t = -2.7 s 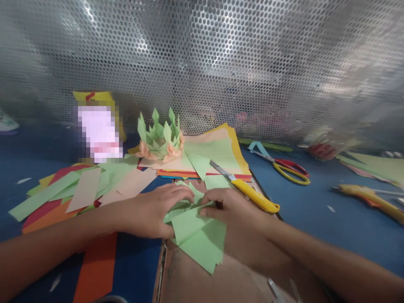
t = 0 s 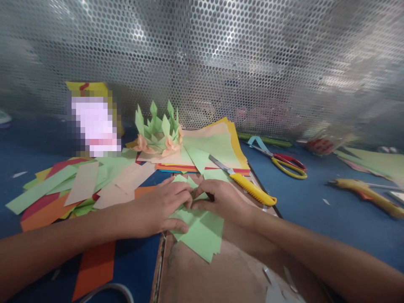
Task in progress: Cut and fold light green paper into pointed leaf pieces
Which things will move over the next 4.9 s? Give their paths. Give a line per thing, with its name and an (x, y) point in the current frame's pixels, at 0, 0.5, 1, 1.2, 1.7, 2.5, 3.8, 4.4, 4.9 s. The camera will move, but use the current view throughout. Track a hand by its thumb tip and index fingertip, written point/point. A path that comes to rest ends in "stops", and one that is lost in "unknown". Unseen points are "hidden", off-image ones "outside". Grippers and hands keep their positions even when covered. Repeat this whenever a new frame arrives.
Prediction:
folded light green paper piece: (188, 211) (188, 212) (188, 212) (189, 212) (188, 212) (190, 206) stops
left hand: (191, 230)/(186, 213) (187, 237)/(186, 214) (186, 233)/(187, 216) (189, 235)/(187, 215) (185, 240)/(187, 216) (186, 233)/(199, 225) (176, 230)/(188, 235) (182, 232)/(190, 228) (192, 247)/(198, 198)
right hand: (195, 206)/(194, 203) (194, 207)/(194, 203) (194, 206)/(194, 203) (194, 206)/(194, 203) (194, 207)/(194, 203) (196, 206)/(196, 201) (201, 213)/(199, 185) (219, 201)/(220, 189) (242, 188)/(242, 176)

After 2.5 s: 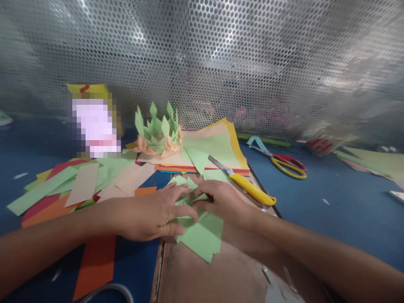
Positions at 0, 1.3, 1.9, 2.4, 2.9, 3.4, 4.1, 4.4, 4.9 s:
yellow utility knife: (245, 183) (245, 183) (245, 183) (242, 181) (239, 181) (238, 196) (233, 191) stops
left hand: (185, 233)/(198, 225) (176, 230)/(187, 234) (181, 232)/(190, 228) (191, 246)/(197, 198) (181, 223)/(190, 199) (183, 215)/(194, 199) (179, 209)/(193, 195) stops
right hand: (195, 206)/(195, 201) (200, 213)/(198, 186) (218, 201)/(219, 189) (241, 188)/(240, 176) (254, 179)/(239, 174) (241, 202)/(226, 191) (242, 194)/(220, 194) (241, 195)/(220, 196) (238, 195)/(220, 196)

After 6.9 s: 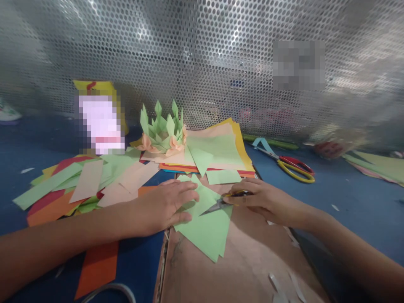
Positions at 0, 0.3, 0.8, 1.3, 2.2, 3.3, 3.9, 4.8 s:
yellow utility knife: (232, 199) (228, 202) (224, 203) (221, 206) (213, 215) (242, 211) stops
folded light green paper piece: (199, 202) (200, 202) (199, 201) (200, 201) (197, 202) (195, 202) (212, 166) (197, 157)
left hand: (191, 215)/(197, 203) (181, 233)/(196, 204) (181, 228)/(196, 205) (178, 230)/(196, 203) (178, 218)/(196, 206) (186, 198)/(205, 181) (176, 202)/(200, 185) (179, 211)/(191, 198)
right hand: (249, 200)/(224, 201) (242, 204)/(217, 204) (240, 207)/(216, 206) (241, 208)/(214, 209) (241, 214)/(212, 215) (211, 213)/(201, 203) (227, 192)/(215, 175) (222, 162)/(217, 146)

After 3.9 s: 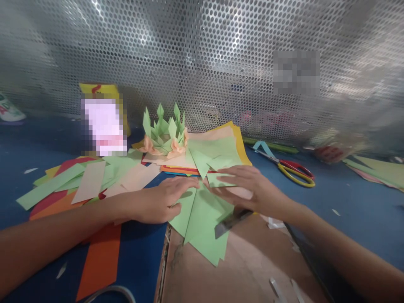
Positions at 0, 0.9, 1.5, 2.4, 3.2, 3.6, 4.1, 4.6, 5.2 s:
yellow utility knife: (242, 215) (242, 215) (242, 215) (264, 194) (264, 188) (265, 183) stops
folded light green paper piece: (213, 170) (200, 161) stops
light green paper sheet: (206, 226) (206, 226) (206, 226) (202, 217) (208, 172) (211, 209) (206, 219) (219, 240) (209, 197)
light green paper sheets: (221, 251) (221, 251) (221, 251) (221, 251) (221, 251) (221, 251) (214, 251) (210, 245) (210, 245)
left hand: (178, 204)/(201, 188) (181, 214)/(193, 201) (184, 246)/(201, 192) (169, 216)/(179, 217) (187, 172)/(183, 174) (187, 228)/(191, 231) (190, 183)/(189, 195) (201, 190)/(203, 171) (194, 176)/(190, 178)
right hand: (228, 195)/(217, 179) (223, 165)/(218, 150) (219, 186)/(214, 181) (255, 192)/(254, 188) (229, 179)/(235, 180) (232, 206)/(239, 214) (238, 218)/(231, 224) (245, 204)/(242, 210) (213, 191)/(212, 166)

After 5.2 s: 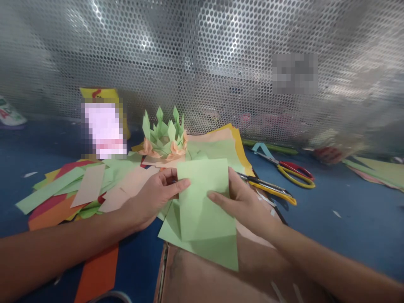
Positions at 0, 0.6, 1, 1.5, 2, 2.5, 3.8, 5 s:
light green paper sheet: (205, 200) (193, 207) (195, 208) (198, 216) (201, 228) (201, 228) (200, 226) (199, 235)
left hand: (192, 179)/(189, 181) (183, 171)/(195, 174) (197, 186)/(201, 185) (200, 191)/(198, 183) (204, 209)/(193, 200) (204, 212)/(194, 202) (202, 209)/(196, 196) (194, 218)/(209, 198)
right hand: (211, 194)/(210, 169) (217, 205)/(199, 205) (211, 197)/(213, 195) (203, 201)/(204, 204) (202, 204)/(199, 202) (203, 204)/(202, 202) (202, 205)/(201, 202) (211, 184)/(212, 192)

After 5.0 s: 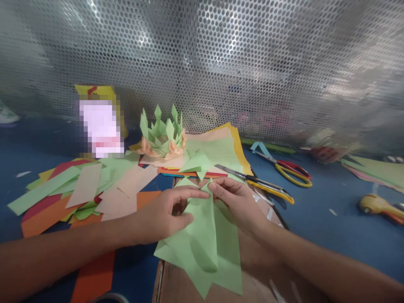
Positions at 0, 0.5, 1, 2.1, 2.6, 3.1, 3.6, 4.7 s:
light green paper sheet: (198, 236) (199, 241) (198, 242) (203, 242) (201, 232) (199, 224) (191, 213) (185, 191)
left hand: (193, 218)/(208, 198) (194, 224)/(212, 200) (193, 222)/(211, 198) (195, 230)/(215, 200) (191, 224)/(211, 181) unknown
right hand: (210, 183)/(212, 192) (212, 185)/(218, 192) (214, 182)/(217, 193) (214, 180)/(219, 195) (212, 181)/(212, 195) (206, 189)/(215, 203) (202, 196)/(210, 208) (209, 193)/(218, 202)

